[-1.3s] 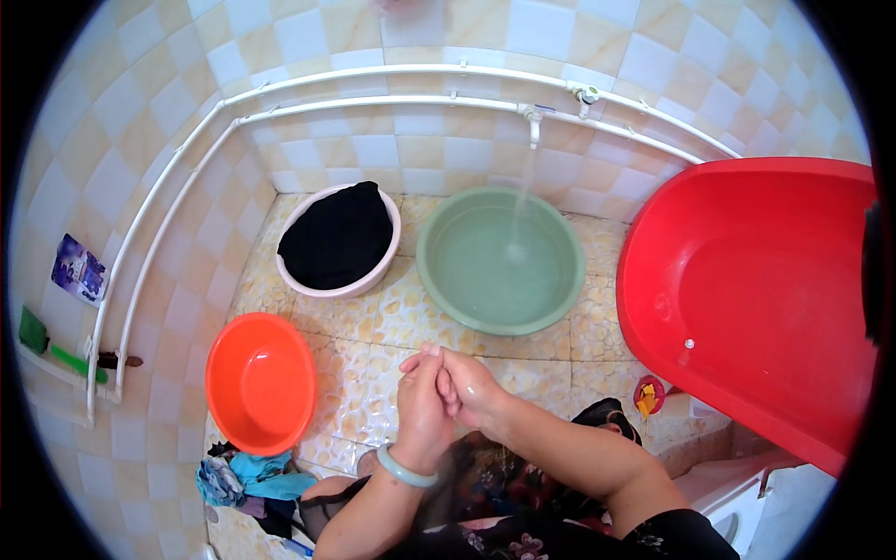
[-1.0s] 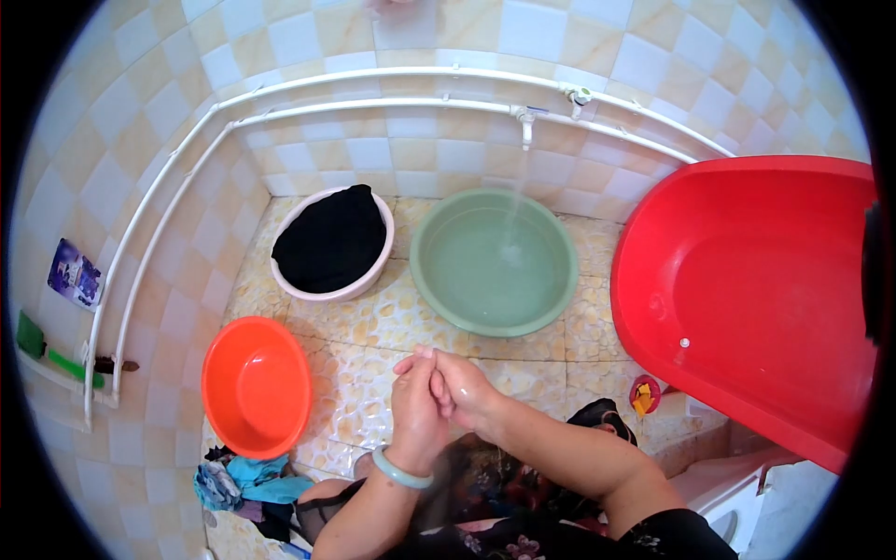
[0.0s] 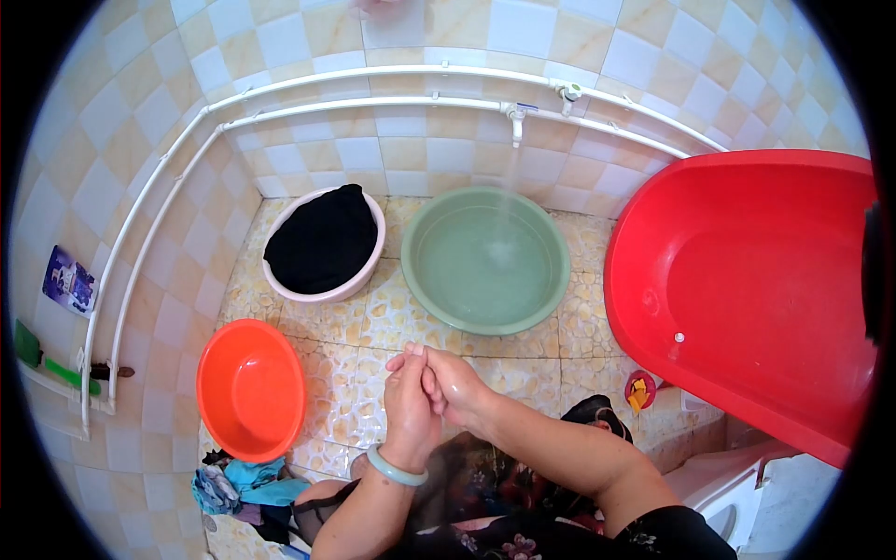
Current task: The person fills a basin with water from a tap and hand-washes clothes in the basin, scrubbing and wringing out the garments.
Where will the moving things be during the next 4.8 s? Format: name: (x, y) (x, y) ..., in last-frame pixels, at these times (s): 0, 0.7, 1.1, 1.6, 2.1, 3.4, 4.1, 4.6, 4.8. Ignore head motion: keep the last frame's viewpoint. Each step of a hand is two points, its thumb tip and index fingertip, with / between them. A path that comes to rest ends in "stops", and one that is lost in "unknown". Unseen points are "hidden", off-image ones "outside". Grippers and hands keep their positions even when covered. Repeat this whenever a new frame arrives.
left hand: (413, 349)/(425, 383) (329, 327)/(346, 327) (214, 370)/(233, 374) (323, 412)/(329, 417) (314, 413)/(322, 421) (330, 418)/(337, 423) (325, 419)/(333, 422) stops
right hand: (415, 344)/(394, 368) (466, 279)/(453, 281) (563, 189)/(558, 192) (556, 184)/(553, 187) (532, 123)/(545, 109) (540, 142)/(526, 139) (529, 129)/(538, 111) stops

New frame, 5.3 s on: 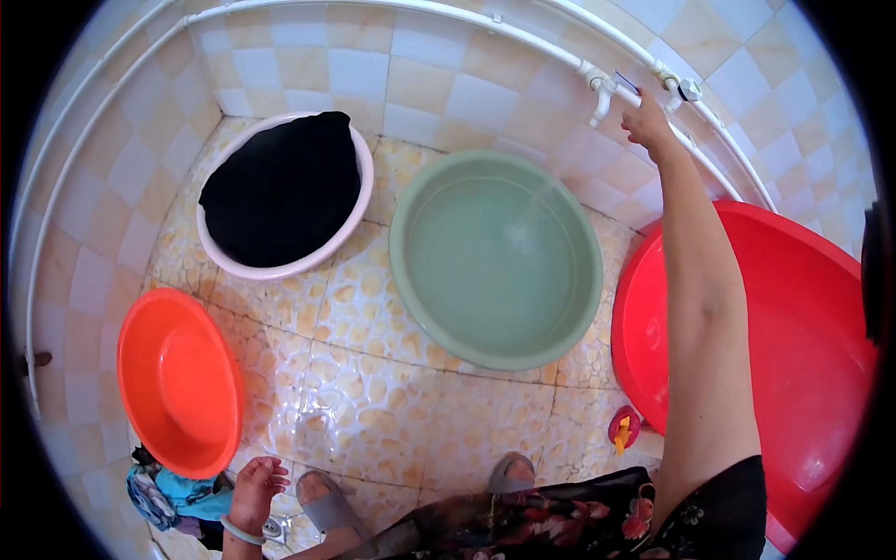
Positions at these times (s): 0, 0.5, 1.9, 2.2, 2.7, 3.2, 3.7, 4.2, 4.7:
green plastic basin: (496, 260) (496, 260) (496, 260) (496, 260) (498, 258) (468, 298) (417, 368) (412, 376) (408, 378)
orange plastic basin: (181, 384) (181, 384) (181, 384) (181, 384) (181, 384) (181, 384) (179, 387) (171, 376) (132, 371)
left hand: (266, 462)/(276, 464) (267, 462)/(276, 464) (275, 470)/(286, 472) (277, 474)/(287, 473) (265, 493)/(276, 491) (259, 493)/(271, 490) (205, 469)/(221, 461) (200, 452)/(197, 440) (161, 492)/(150, 485)
right hand: (625, 109)/(634, 91) (541, 230)/(542, 214) (617, 80)/(608, 82) (524, 251)/(520, 227) (447, 351)/(448, 337) (407, 408)/(408, 389) (370, 490)/(367, 471) (361, 492)/(356, 466) (360, 492)/(355, 465)

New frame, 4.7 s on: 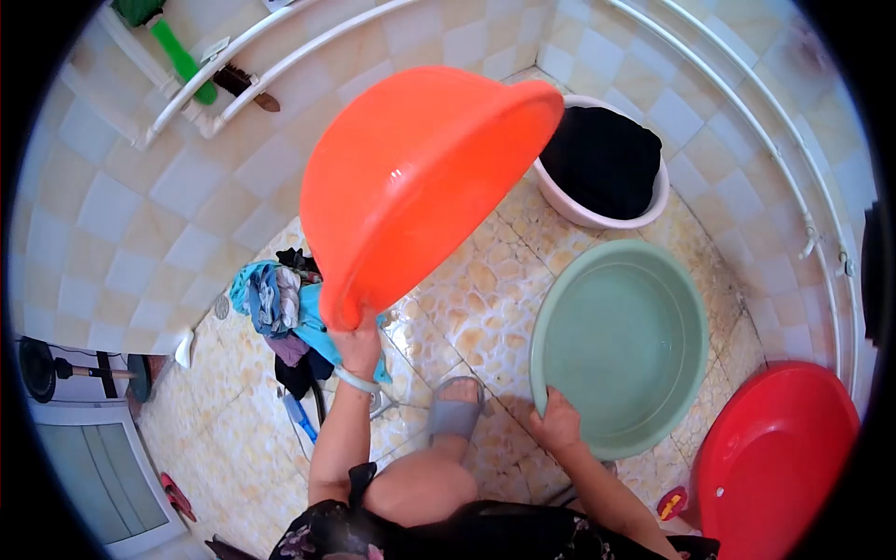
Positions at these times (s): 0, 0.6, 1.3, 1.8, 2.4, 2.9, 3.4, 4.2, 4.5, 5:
orange plastic basin: (417, 185) (461, 192) (439, 204) (430, 210) stops
blue and grey patterned garment: (270, 300) (270, 300) (270, 300) (270, 300) (269, 296) (236, 280) (569, 317) (625, 330) (608, 329) (604, 330)
left hand: (364, 299)/(353, 284) (348, 303)/(329, 288) (412, 280)/(417, 272) (409, 271)/(415, 267) (306, 316)/(280, 296) (245, 298)/(227, 285) (556, 350)/(576, 314) (637, 296)/(640, 290) (613, 296)/(618, 298) (580, 344)/(600, 332)
right hand: (536, 413)/(550, 388) (534, 414)/(550, 390) (535, 413)/(550, 388) (536, 411)/(550, 387) (536, 408)/(548, 386) (534, 413)/(548, 387) (615, 366)/(601, 348) (682, 351)/(695, 343) (620, 358)/(619, 337) (597, 355)/(603, 346)

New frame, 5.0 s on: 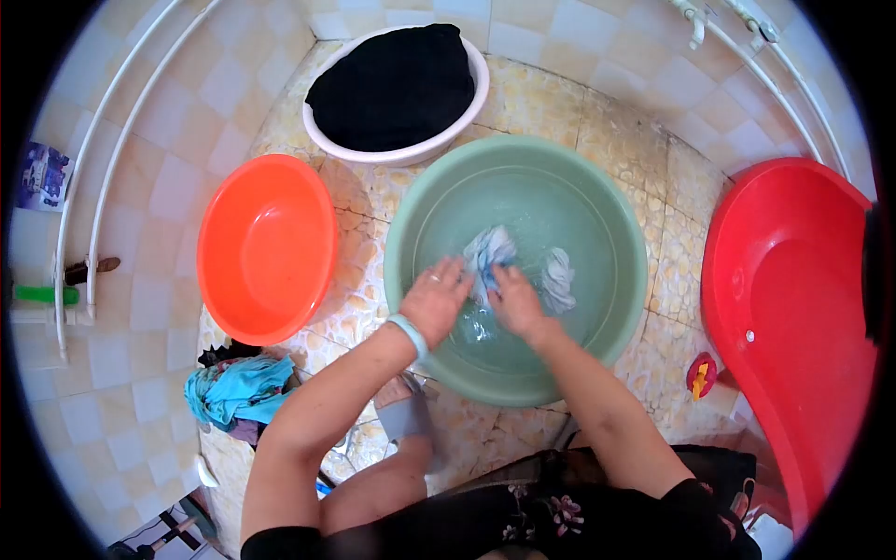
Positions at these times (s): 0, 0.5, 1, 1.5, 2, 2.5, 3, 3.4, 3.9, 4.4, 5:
blue and grey patterned garment: (487, 260) (487, 275) (474, 270) (477, 281) (471, 281) (500, 263) (481, 254) (475, 280) (513, 271) (527, 267) (502, 308)
left hand: (452, 298)/(468, 273) (470, 265)/(465, 277) (469, 265)/(480, 261) (460, 266)/(434, 267) (461, 245)/(483, 260) (460, 268)/(456, 257) (457, 280)/(438, 258) (448, 221)/(500, 244) (498, 248)/(516, 252) (478, 278)/(480, 272) (483, 276)/(497, 277)
right hand: (495, 290)/(499, 276) (493, 274)/(492, 264) (466, 260)/(479, 265) (504, 287)/(490, 265) (434, 339)/(428, 320) (545, 242)/(544, 242) (520, 267)/(513, 251) (474, 312)/(461, 284) (523, 260)/(529, 242) (549, 278)/(551, 261) (516, 326)/(506, 303)

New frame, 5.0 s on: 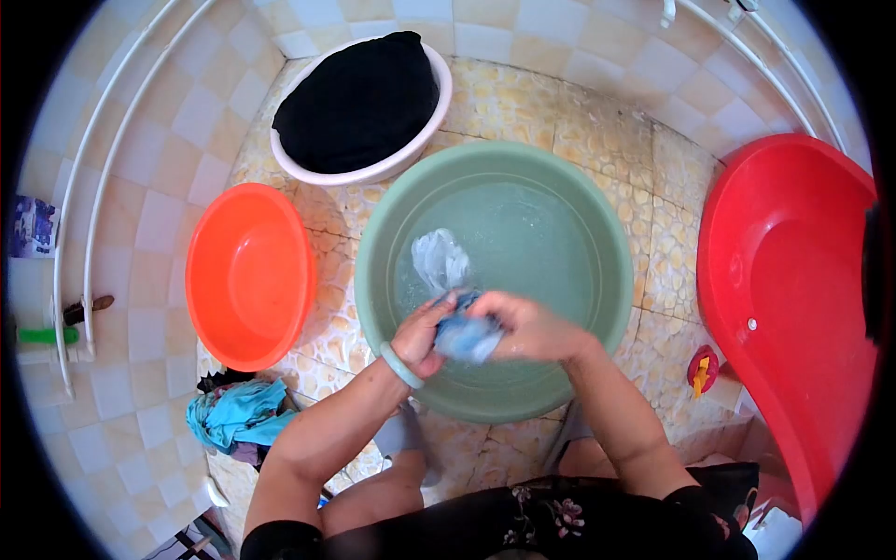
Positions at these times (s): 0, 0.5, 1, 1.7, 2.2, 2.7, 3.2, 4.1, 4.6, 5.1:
blue and grey patterned garment: (466, 330) (497, 308) (475, 303) (465, 299) (433, 343) (459, 306) (483, 303) (256, 297) (262, 305) (262, 305)
small pale grey cloth: (440, 260) (440, 260) (440, 260) (440, 260) (440, 260) (440, 260) (440, 260) (519, 232) (486, 288) (494, 280)
left hand: (450, 295)/(467, 294) (466, 310)/(481, 307) (498, 337)/(501, 328) (475, 330)/(469, 326) (444, 345)/(474, 352) (469, 328)/(454, 310) (467, 320)/(463, 300) (274, 304)/(247, 289) (394, 305)/(399, 289) (467, 259)/(472, 277)
right hand: (482, 348)/(472, 324) (517, 269)/(498, 265) (478, 271)/(463, 268) (463, 271)/(450, 265) (480, 313)/(409, 284) (449, 261)/(443, 264) (482, 262)/(480, 266) (491, 274)/(499, 253) (515, 281)/(511, 266) (498, 290)/(504, 279)

